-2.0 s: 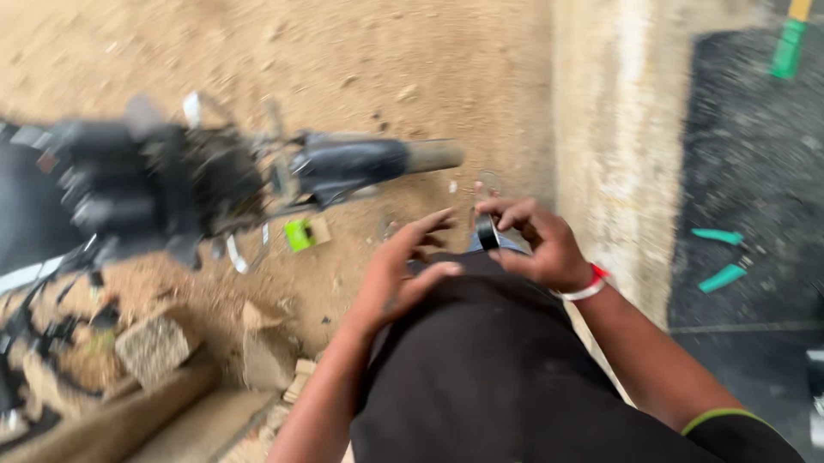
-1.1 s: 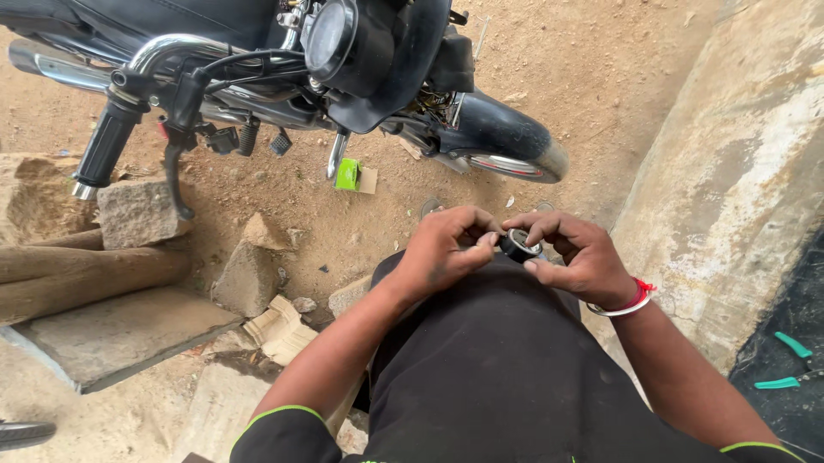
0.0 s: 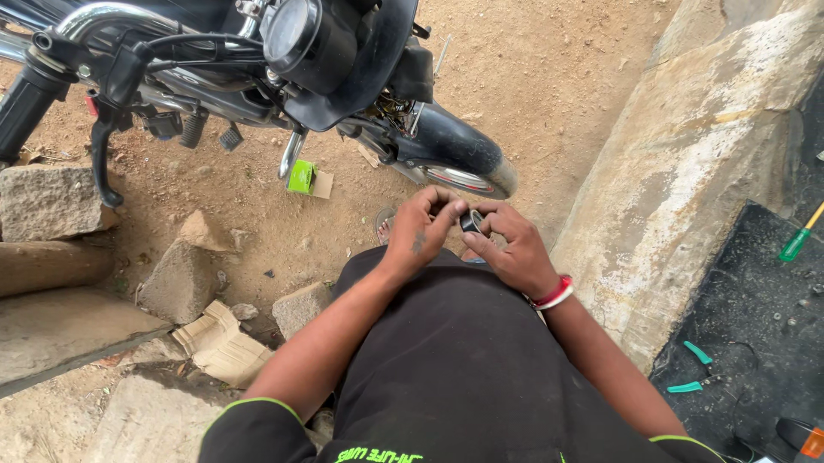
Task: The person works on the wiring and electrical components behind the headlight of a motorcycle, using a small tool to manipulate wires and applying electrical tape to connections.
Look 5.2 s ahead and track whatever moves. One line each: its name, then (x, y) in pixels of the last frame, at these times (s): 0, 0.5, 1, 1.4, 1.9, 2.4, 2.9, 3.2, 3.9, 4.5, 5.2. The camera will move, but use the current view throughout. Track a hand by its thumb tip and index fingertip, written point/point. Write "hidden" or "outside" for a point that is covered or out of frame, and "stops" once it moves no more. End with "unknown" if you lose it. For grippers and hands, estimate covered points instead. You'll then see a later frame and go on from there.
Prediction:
black electrical tape roll: (472, 223) (481, 228) (492, 226) (520, 227) (657, 241) (729, 274) (740, 324) (740, 324) hidden hidden hidden
strip of black tape: hidden hidden hidden hidden (548, 201) (456, 196) (468, 237) hidden hidden hidden hidden
motorcycle headlight wire bundle: hidden hidden hidden hidden hidden hidden hidden hidden (338, 93) (337, 87) (318, 106)
left hand: (458, 202)/(457, 202) (418, 193)/(443, 218) (479, 216)/(482, 234) (495, 216)/(485, 225) (552, 211)/(533, 208) (463, 206)/(450, 191) (464, 255)/(478, 167) (452, 255)/(479, 163) (330, 96)/(344, 81) (329, 92)/(340, 91) (316, 121)/(326, 107)
right hand: (466, 246)/(477, 241) (488, 222)/(473, 228) (493, 236)/(486, 245) (506, 235)/(498, 220) (567, 216)/(552, 234) (638, 276)/(645, 263) (540, 243)/(528, 226) (458, 241)/(454, 242) (332, 63)/(341, 68) (327, 66)/(334, 65) (305, 92)/(312, 85)

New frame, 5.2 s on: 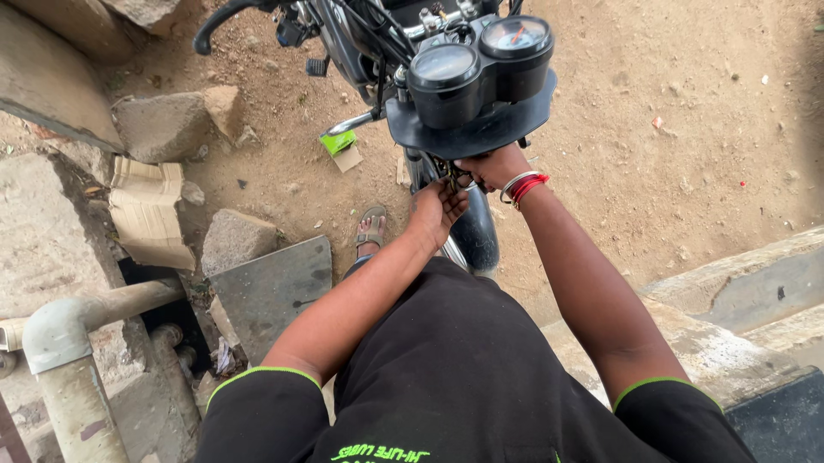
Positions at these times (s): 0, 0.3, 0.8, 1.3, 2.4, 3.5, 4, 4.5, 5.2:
motorcycle headlight wire bundle: (453, 175) (447, 177) (450, 179) (450, 173) (444, 179) (444, 179) (436, 187) (438, 177) (442, 176)
left hand: (440, 179)/(456, 179) (439, 179)/(455, 181) (440, 160)/(455, 180) (440, 157)/(446, 175) (429, 159)/(428, 174) (438, 161)/(430, 178) (442, 179)/(425, 174) (418, 168)/(429, 174) (426, 159)/(432, 175)
right hand: (458, 163)/(466, 162) (452, 162)/(457, 167) (454, 159)/(461, 166) (453, 155)/(461, 157) (455, 166)/(455, 156) (445, 171)/(457, 191) (436, 164)/(442, 171) (443, 166)/(440, 168) (440, 166)/(444, 179)

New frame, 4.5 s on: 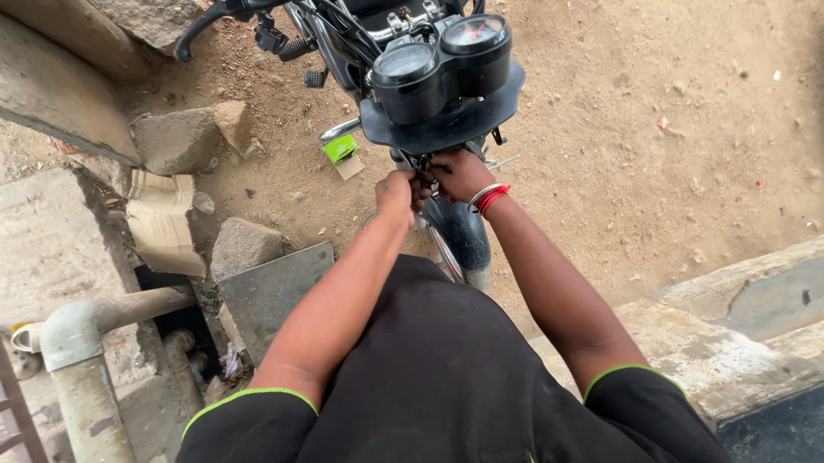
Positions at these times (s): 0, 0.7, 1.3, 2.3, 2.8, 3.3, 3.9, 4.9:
motorcycle headlight wire bundle: (424, 174) (425, 172) (423, 173) (460, 178) (456, 175) (471, 192) (494, 216) (494, 216)
left hand: (410, 171)/(421, 176) (416, 161)/(423, 177) (416, 163)/(424, 172) (457, 169)/(459, 177) (462, 173)/(458, 172) (595, 452)/(614, 441) outside outside
right hand: (433, 168)/(430, 169) (430, 167)/(434, 179) (433, 164)/(438, 179) (520, 334)/(516, 338) outside outside outside outside

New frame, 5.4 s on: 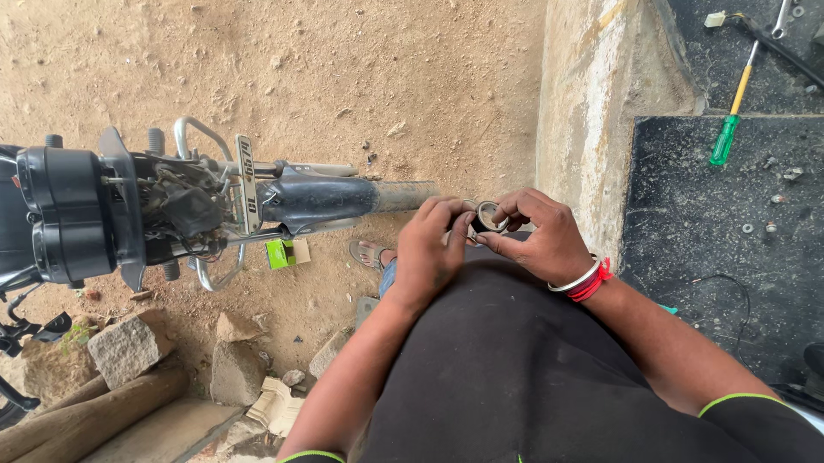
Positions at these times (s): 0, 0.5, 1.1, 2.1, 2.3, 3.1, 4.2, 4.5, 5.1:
black electrical tape roll: (488, 217) (481, 220) (469, 219) (463, 197) (501, 244) (703, 227) hidden hidden hidden
strip of black tape: hidden hidden hidden (441, 156) (452, 108) (413, 251) hidden hidden hidden
motorcycle headlight wire bundle: (187, 240) (187, 240) (187, 240) (187, 240) (187, 240) hidden (251, 256) (264, 254) (262, 253)
left hand: (468, 218)/(464, 209) (462, 211)/(465, 205) (393, 202)/(421, 210) (464, 164)/(457, 164) (450, 127)/(449, 129) (418, 260)/(370, 196) (271, 252)/(268, 235) (286, 244)/(288, 224) (288, 248)/(291, 233)
right hand: (482, 241)/(497, 220) (480, 244)/(491, 232) (481, 213)/(472, 214) (467, 162)/(465, 172) (510, 200)/(505, 210) (561, 197)/(567, 168) (262, 224)/(271, 218) (268, 223)/(276, 217) (269, 226)/(276, 218)

